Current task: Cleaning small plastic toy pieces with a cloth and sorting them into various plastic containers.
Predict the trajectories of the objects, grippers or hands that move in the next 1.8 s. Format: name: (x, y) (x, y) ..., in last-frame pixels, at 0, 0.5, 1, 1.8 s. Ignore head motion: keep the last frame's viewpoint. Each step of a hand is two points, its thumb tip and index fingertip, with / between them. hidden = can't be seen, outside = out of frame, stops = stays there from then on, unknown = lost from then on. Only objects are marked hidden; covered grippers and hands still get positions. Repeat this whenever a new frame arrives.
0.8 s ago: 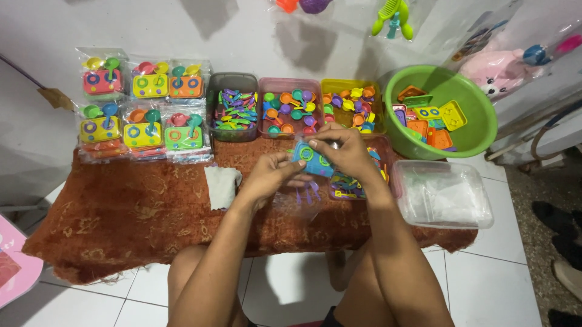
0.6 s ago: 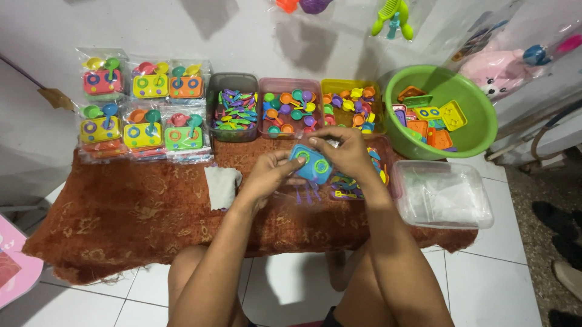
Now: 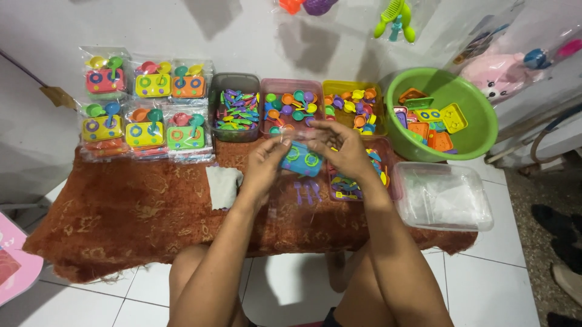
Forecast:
clear plastic bag: (296, 180) (295, 179) (295, 178) (302, 161)
left hand: (287, 141)/(290, 138) (280, 141)/(282, 141) (279, 145)/(278, 144) (306, 162)/(294, 132)
right hand: (309, 147)/(312, 123) (308, 152)/(308, 148) (309, 148)/(307, 151) (314, 132)/(313, 136)

